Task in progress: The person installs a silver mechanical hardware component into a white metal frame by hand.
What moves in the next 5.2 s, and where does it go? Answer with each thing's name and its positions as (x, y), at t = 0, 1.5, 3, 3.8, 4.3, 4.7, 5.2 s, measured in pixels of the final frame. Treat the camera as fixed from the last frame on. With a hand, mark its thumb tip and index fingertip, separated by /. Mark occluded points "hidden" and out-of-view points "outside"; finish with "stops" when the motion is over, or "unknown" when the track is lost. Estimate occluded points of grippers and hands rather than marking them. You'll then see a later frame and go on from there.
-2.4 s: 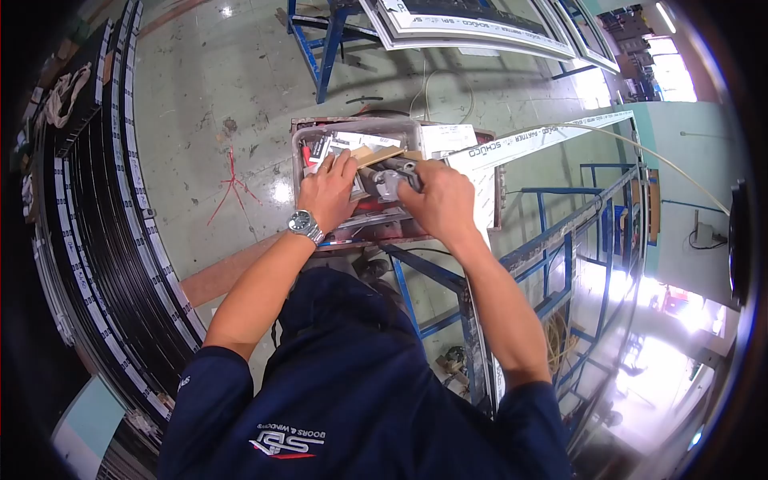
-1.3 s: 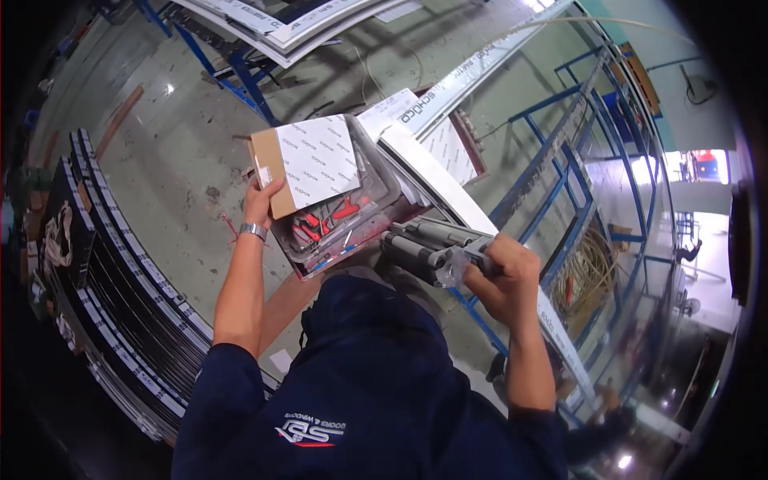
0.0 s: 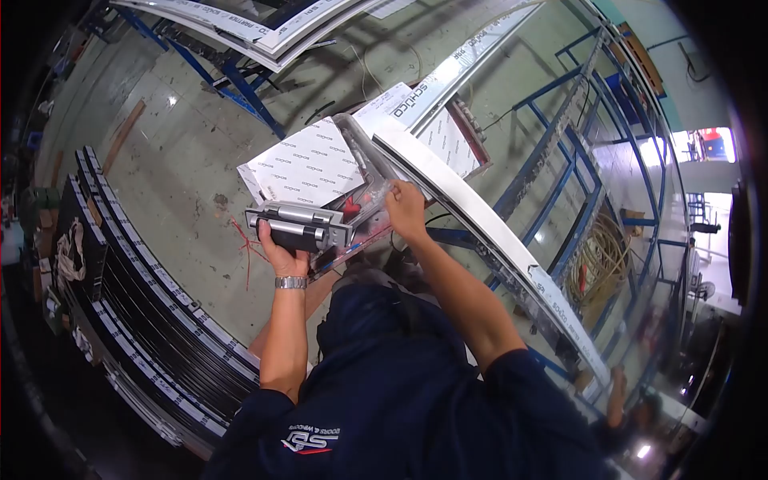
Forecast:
silver metal hinge assembly: (298, 228) (558, 241) (543, 189) (555, 220) (544, 205) (536, 186) (523, 173)
left hand: (258, 219)/(275, 205) (561, 226)/(550, 217) (539, 166)/(538, 171) (558, 205)/(551, 203) (547, 195)/(536, 191) (541, 187)/(521, 161) (526, 168)/(511, 156)
right hand: (386, 192)/(390, 183) (561, 264)/(561, 237) (549, 213)/(556, 197) (563, 241)/(551, 228) (555, 230)/(541, 207) (545, 208)/(533, 195) (531, 198)/(530, 186)

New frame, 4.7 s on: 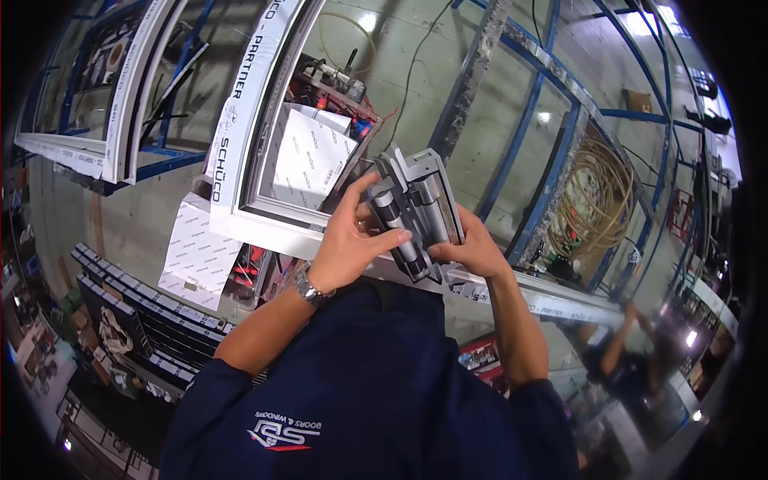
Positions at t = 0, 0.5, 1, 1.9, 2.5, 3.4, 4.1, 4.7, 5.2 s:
silver metal hinge assembly: (414, 214) (390, 199) (384, 199) (353, 198) (352, 209) (371, 202) (392, 199) (502, 245) (515, 289)
black plastic hinge cover: hidden hidden hidden (350, 231) (353, 237) (366, 238) (354, 245) (361, 224) (369, 226)
left hand: (406, 234)/(383, 180) (378, 208)/(370, 171) (372, 208)/(368, 169) (316, 195)/(326, 181) (321, 210)/(330, 196) (338, 191)/(337, 180) (324, 218)/(324, 190) (324, 223)/(342, 209) (326, 221)/(353, 216)
right hand: (430, 250)/(428, 208) (405, 240)/(416, 202) (401, 244)/(411, 202) (387, 220)/(382, 190) (388, 228)/(383, 202) (400, 227)/(392, 195) (420, 231)/(416, 199) (492, 284)/(494, 252) (501, 324)/(504, 284)

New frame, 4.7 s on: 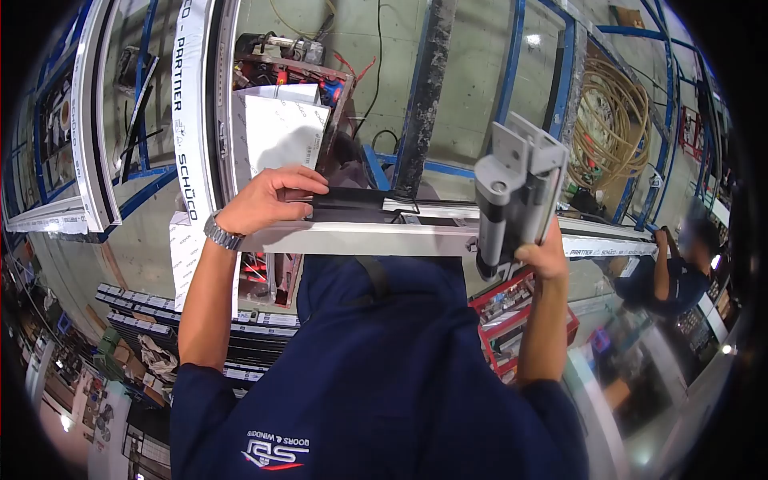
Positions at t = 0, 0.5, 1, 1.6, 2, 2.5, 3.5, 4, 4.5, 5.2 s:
silver metal hinge assembly: (518, 198) (540, 245) (537, 255) (523, 273) (512, 296) (493, 348) (495, 358) (513, 359) (528, 338) (504, 224)
black plastic hinge cover: (350, 203) (360, 203) (368, 217) hidden hidden hidden hidden hidden hidden hidden
left hand: (308, 213)/(325, 191) (309, 210)/(339, 197) (331, 235)/(352, 212) (354, 258)/(360, 215) (356, 252)/(359, 213) (367, 253)/(355, 216) (368, 250)/(356, 213) (366, 247)/(358, 212) (351, 257)/(322, 212) (336, 255)/(316, 207)
right hand: (513, 249)/(510, 206) (529, 291)/(527, 238) (527, 299)/(528, 244) (511, 319)/(505, 270) (498, 331)/(498, 300) (488, 358)/(485, 356) (484, 375)/(493, 350) (497, 376)/(507, 352) (512, 364)/(521, 330) (509, 272)/(498, 220)

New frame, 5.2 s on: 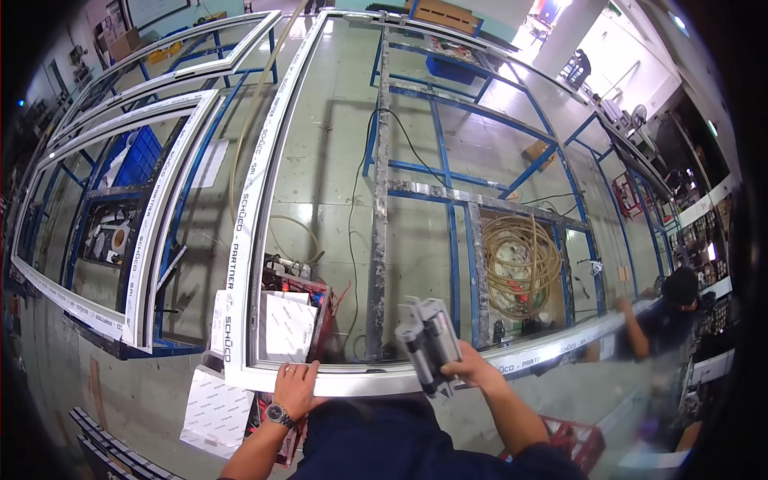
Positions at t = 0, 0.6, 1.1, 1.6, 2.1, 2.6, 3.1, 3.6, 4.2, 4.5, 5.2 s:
silver metal hinge assembly: (430, 346) (353, 335) (339, 348) (334, 353) (332, 356) (334, 358) (336, 355) (338, 349) (336, 347) (332, 354) (329, 358)
left hand: (330, 399)/(314, 364) (317, 397)/(302, 365) (321, 387)/(302, 368) (321, 383)/(301, 370) (322, 384)/(301, 371) (322, 387)/(302, 370) (324, 388)/(301, 372) (324, 392)/(301, 373) (321, 396)/(296, 375) (322, 390)/(300, 372) (308, 370)/(309, 347)
right hand: (441, 370)/(429, 348) (372, 348)/(365, 333) (359, 352)/(355, 342) (358, 354)/(352, 343) (358, 358)/(351, 345) (358, 363)/(351, 349) (359, 360)/(352, 345) (361, 354)/(355, 344) (359, 353)/(350, 342) (358, 360)/(351, 345) (348, 364)/(354, 354)

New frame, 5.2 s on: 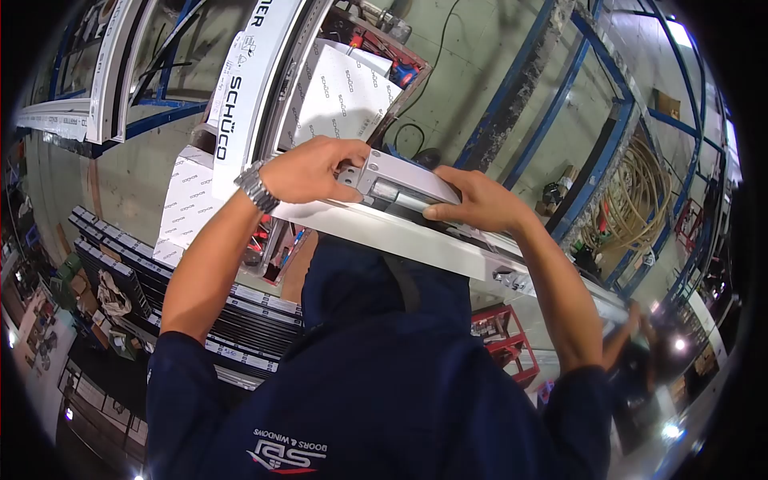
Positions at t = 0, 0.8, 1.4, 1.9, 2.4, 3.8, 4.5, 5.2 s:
silver metal hinge assembly: (398, 188) (404, 191) (402, 226) (417, 227) (418, 228) (409, 231) (412, 228) (417, 228)
left hand: (356, 200)/(370, 155) (351, 219)/(370, 188) (391, 171)/(356, 189) (402, 218)/(385, 189) (390, 251)/(388, 183) (359, 202)/(373, 174) (356, 203)/(375, 175) (355, 208)/(374, 177)
right hand: (426, 216)/(434, 192) (427, 220)/(433, 187) (428, 261)/(436, 225) (429, 259)/(424, 239) (450, 260)/(457, 227) (455, 236)/(454, 211) (454, 235)/(455, 211) (476, 275)/(470, 235)

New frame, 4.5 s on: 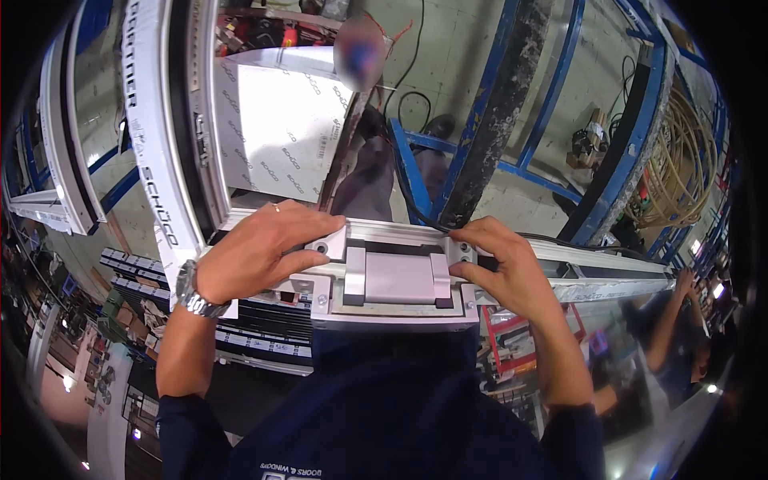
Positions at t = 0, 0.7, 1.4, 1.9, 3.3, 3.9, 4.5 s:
silver metal hinge assembly: (396, 278) (400, 279) (396, 286) (394, 286) (389, 300) (392, 296) (393, 289)
left hand: (320, 264)/(338, 220) (321, 269)/(338, 222) (321, 260)/(338, 222) (325, 263)/(341, 221) (350, 261)/(356, 234) (438, 274)/(457, 250) (441, 254)/(454, 248)
right hand: (454, 273)/(455, 237) (483, 320)/(473, 275) (485, 311)/(481, 297) (463, 328)/(464, 330) (418, 344)/(459, 297) (412, 333)/(462, 305) (414, 328)/(455, 304)

